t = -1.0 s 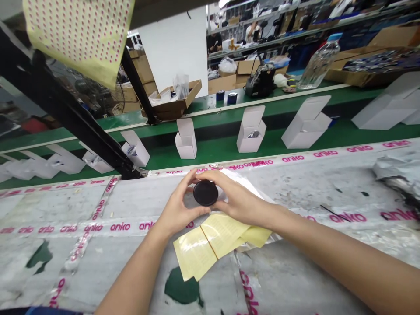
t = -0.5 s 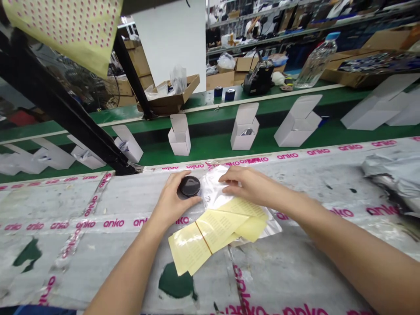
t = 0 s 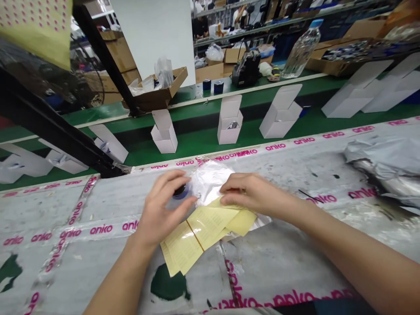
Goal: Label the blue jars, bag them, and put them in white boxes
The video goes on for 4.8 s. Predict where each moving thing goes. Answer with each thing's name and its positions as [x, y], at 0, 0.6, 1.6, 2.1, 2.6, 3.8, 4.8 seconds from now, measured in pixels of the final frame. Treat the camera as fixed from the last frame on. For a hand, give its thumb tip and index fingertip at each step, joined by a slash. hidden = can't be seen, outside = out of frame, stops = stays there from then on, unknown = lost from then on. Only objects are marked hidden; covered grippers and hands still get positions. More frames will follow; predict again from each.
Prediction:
left hand: [193, 198]/[193, 180] [210, 216]/[208, 194] [210, 220]/[212, 220] [208, 212]/[205, 225] [209, 222]/[211, 221] [172, 198]/[163, 184] [194, 203]/[192, 182]
right hand: [221, 201]/[219, 198] [217, 216]/[211, 220] [214, 211]/[214, 219] [219, 218]/[212, 222] [220, 218]/[210, 221] [218, 189]/[223, 187] [191, 206]/[192, 203]

